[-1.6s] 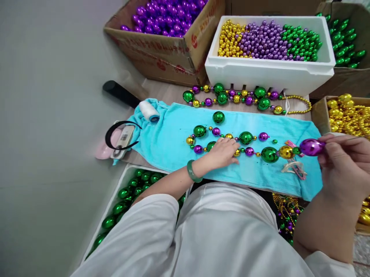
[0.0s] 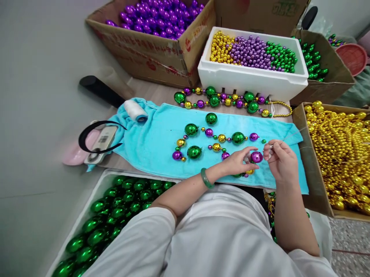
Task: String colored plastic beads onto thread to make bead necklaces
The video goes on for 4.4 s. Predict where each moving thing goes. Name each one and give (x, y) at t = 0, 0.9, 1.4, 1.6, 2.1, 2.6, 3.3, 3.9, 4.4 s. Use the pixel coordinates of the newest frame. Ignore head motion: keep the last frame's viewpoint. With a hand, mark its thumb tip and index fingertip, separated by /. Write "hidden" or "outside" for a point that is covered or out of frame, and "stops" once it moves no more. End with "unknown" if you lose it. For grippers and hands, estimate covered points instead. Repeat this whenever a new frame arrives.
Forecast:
purple, green and gold bead strand: (216, 145) (222, 148) (214, 139) (211, 140) (204, 139) (201, 140) stops
long beading needle: (295, 130) (317, 130) (302, 131) (287, 126) (278, 117) (302, 133) (328, 108) (288, 127) (287, 127)
left hand: (259, 169)/(258, 150) (219, 167)/(218, 152) (175, 141)/(179, 135) (171, 138)/(178, 133) (246, 164)/(247, 144) (242, 164)/(236, 159) (240, 162)/(236, 158) (279, 152)/(278, 148) (262, 144)/(262, 152)
right hand: (273, 143)/(270, 144) (306, 139)/(302, 143) (296, 136)/(291, 139) (278, 141)/(275, 144) (270, 141)/(266, 145) (296, 139)/(293, 141) (306, 134)/(303, 135) (283, 135)/(278, 134) (286, 134)/(280, 137)

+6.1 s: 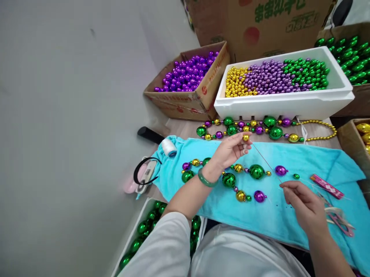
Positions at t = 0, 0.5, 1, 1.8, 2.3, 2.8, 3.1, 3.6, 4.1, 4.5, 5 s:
long beading needle: (265, 162) (257, 169) (257, 170) (267, 163) (253, 171) (257, 172) (259, 171) (267, 172) (279, 163) (290, 154) (290, 153)
large green bead: hidden hidden hidden (231, 149) (232, 145) (237, 147) (239, 149) (255, 157) (277, 169) (296, 171) (295, 168)
small gold bead: (246, 138) (237, 147) (236, 148) (277, 184) (265, 191) (270, 190) (271, 189) (276, 187) hidden hidden hidden
left hand: (242, 136)/(250, 136) (235, 147)/(237, 143) (235, 148)/(236, 143) (237, 157)/(235, 146) (227, 138)/(234, 141) (232, 139)/(238, 142) (240, 147)/(238, 143) (260, 162)/(250, 148) (287, 185)/(276, 158) (276, 85)/(273, 86) unknown
right hand: (284, 191)/(280, 189) (278, 197)/(274, 197) (277, 197)/(274, 196) (280, 192)/(278, 191) (270, 199)/(268, 199) (274, 198)/(272, 198) (275, 197)/(272, 197) (280, 193)/(278, 195) (282, 187)/(281, 190) (300, 185)/(299, 190) (302, 183)/(300, 188)

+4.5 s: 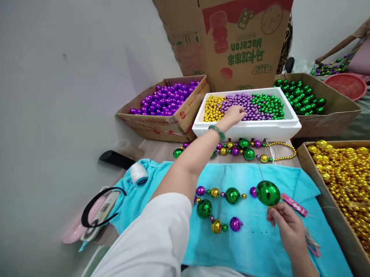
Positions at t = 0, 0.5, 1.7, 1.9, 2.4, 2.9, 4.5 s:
long beading needle: (262, 177) (262, 176) (249, 184) (249, 184) (258, 193) (274, 195) hidden
large green bead: (268, 193) (266, 193) (260, 194) (260, 194) (262, 194) (258, 215) (253, 217)
small gold bead: hidden hidden (268, 209) (268, 209) (268, 208) (260, 227) (244, 228)
small light purple bead: hidden hidden (239, 157) (239, 158) (255, 177) (259, 211) hidden
right hand: (272, 209)/(272, 214) (273, 207)/(273, 212) (271, 228)/(270, 231) (271, 228)/(270, 231) (270, 224)/(270, 227) (282, 221)/(279, 208) unknown

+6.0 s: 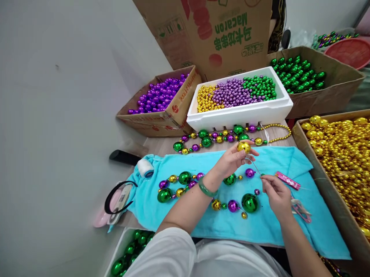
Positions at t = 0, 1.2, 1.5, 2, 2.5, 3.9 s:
long beading needle: (256, 167) (265, 154) (264, 155) (254, 158) (240, 166) (266, 152)
medium gold bead: (243, 148) (269, 166) (269, 167) (262, 173) (251, 185) (256, 204)
small light purple bead: hidden hidden hidden (245, 132) (221, 151) hidden
left hand: (247, 152)/(253, 145) (278, 96)/(279, 96) (274, 98)/(278, 99) (243, 131)/(249, 130) (219, 148)/(225, 146) (265, 168)/(266, 175)
right hand: (263, 181)/(260, 180) (272, 175)/(270, 174) (272, 175)/(270, 174) (266, 184)/(265, 182) (257, 197)/(255, 196) (264, 187)/(263, 186)

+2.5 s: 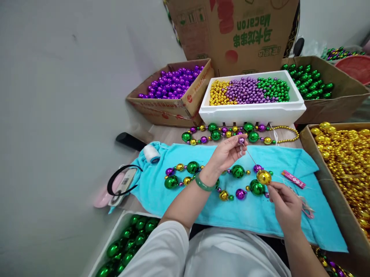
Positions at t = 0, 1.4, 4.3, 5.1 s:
purple, green and gold bead strand: (217, 182) (208, 177) (203, 171) (208, 174)
long beading needle: (253, 159) (286, 149) hidden (248, 174)
medium gold bead: (264, 177) (274, 192) hidden hidden
left hand: (240, 138)/(245, 137) (291, 158)/(292, 163) (256, 216)/(260, 220) (275, 191)/(278, 192)
right hand: (269, 188)/(267, 187) (281, 177)/(278, 178) (287, 150)/(289, 148) (274, 177)/(274, 178)

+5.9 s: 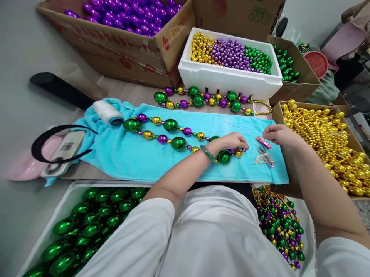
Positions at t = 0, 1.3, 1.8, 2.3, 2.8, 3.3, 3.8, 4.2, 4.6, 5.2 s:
purple, green and gold bead strand: (184, 137) (196, 140) (198, 139) (192, 133) (186, 134) (187, 134) (187, 132) (189, 132) (186, 132) (181, 133)
large green bead: (224, 157) (222, 150) (222, 146) (226, 143) (224, 141) stops
small gold bead: hidden (215, 153) (214, 149) (217, 142) (216, 144) (216, 144) hidden hidden hidden hidden
small light purple bead: hidden (237, 150) (238, 148) (236, 146) hidden hidden hidden hidden hidden (220, 149)
medium gold bead: (238, 153) (242, 148) (243, 147) (242, 146) hidden hidden hidden (225, 155) stops
small light purple bead: hidden hidden hidden hidden hidden (290, 132) (303, 112) (273, 117) (262, 122) (248, 128)
left hand: (248, 148)/(247, 150) (150, 119)/(143, 116) (149, 126)/(138, 123) (143, 123)/(134, 117) (246, 154)/(246, 151) (235, 155)/(234, 157) (252, 143)/(253, 136) (251, 132)/(254, 133) (243, 140)/(246, 141) (238, 126)/(239, 127)
right hand: (262, 138)/(266, 138) (251, 142)/(252, 144) (252, 141)/(255, 144) (251, 143)/(252, 145) (247, 150)/(246, 148) (288, 135)/(289, 134) (299, 116)/(299, 112) (270, 121)/(270, 117) (255, 128)/(254, 128) (266, 139)/(266, 140)

